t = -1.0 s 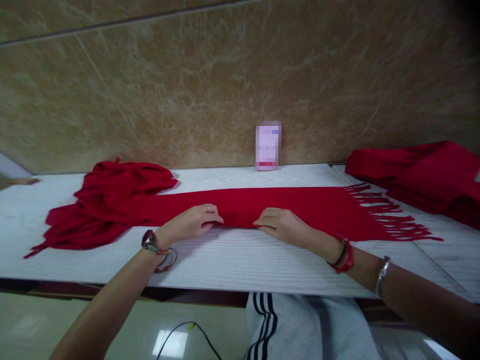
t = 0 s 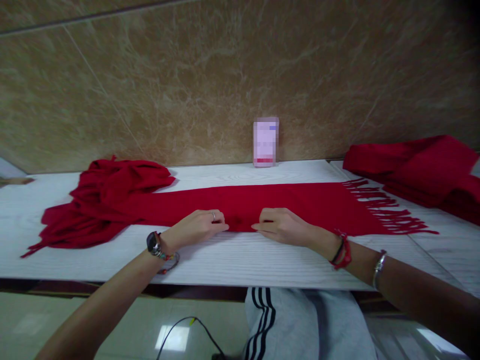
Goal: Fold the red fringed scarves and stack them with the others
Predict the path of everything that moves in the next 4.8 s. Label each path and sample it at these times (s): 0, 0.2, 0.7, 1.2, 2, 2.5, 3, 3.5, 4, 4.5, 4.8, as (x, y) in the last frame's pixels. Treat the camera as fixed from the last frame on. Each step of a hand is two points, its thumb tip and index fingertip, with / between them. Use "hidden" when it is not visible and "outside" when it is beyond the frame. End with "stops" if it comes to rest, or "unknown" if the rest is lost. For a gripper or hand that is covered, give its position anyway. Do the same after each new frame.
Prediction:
left hand: (224, 228)/(227, 230) (223, 232)/(233, 234) (227, 235)/(234, 233) (228, 230)/(236, 226) (233, 232)/(239, 232) (231, 246)/(243, 235) (231, 246)/(245, 235) (231, 244)/(244, 234) (230, 244)/(244, 233) (266, 230)/(272, 221) (296, 225)/(307, 226)
right hand: (257, 230)/(254, 231) (259, 233)/(249, 234) (260, 237)/(248, 236) (260, 227)/(249, 228) (258, 231)/(254, 233) (288, 242)/(273, 237) (266, 224)/(257, 207) (352, 213)/(340, 201) (292, 205)/(285, 192) (330, 222)/(315, 209) (367, 232)/(338, 221)

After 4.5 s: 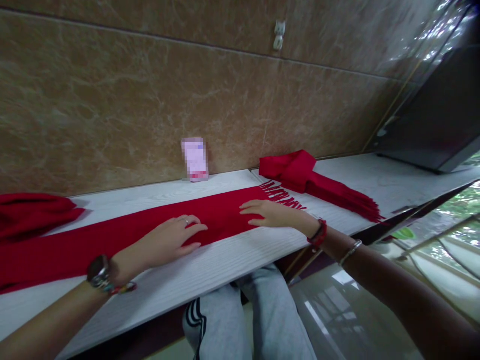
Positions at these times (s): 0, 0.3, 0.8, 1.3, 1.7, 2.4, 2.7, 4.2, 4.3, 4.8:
red fringed scarf: (180, 223) (184, 222) (185, 221) (185, 223) (186, 225) (187, 224) stops
left hand: (199, 243)/(206, 233) (226, 231)/(235, 229) (238, 228)/(241, 224) (235, 229)/(239, 228) (238, 231)/(241, 229) (238, 230)/(241, 228) (238, 230)/(241, 229) (246, 226)/(249, 226) (247, 227)/(251, 227) (250, 231)/(257, 228)
right hand: (250, 220)/(239, 213) (273, 221)/(257, 218) (271, 216)/(261, 215) (273, 216)/(266, 217) (273, 215)/(269, 217) (274, 214)/(268, 215) (274, 215)/(268, 216) (270, 218)/(265, 220) (271, 218)/(266, 221) (279, 221)/(271, 223)

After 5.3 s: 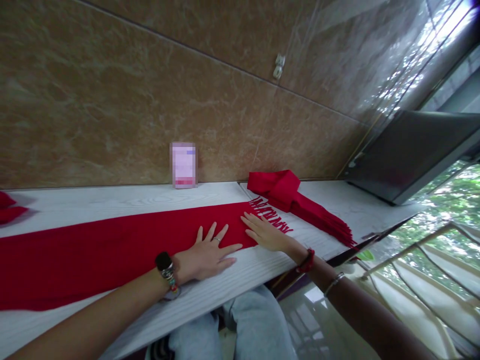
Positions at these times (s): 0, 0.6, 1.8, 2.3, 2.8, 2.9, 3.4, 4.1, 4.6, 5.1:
red fringed scarf: (165, 234) (161, 240) (153, 249) stops
left hand: (235, 259)/(240, 245) (235, 262)/(241, 248) (145, 239)/(154, 225) (146, 244)/(159, 229) (81, 245)/(88, 230) (110, 245)/(122, 228) (33, 257)/(58, 235) (27, 257)/(33, 250) (14, 251)/(25, 232) outside/(5, 242)
right hand: (248, 232)/(240, 221) (232, 213)/(227, 205) (164, 235)/(160, 221) (171, 233)/(170, 220) stops

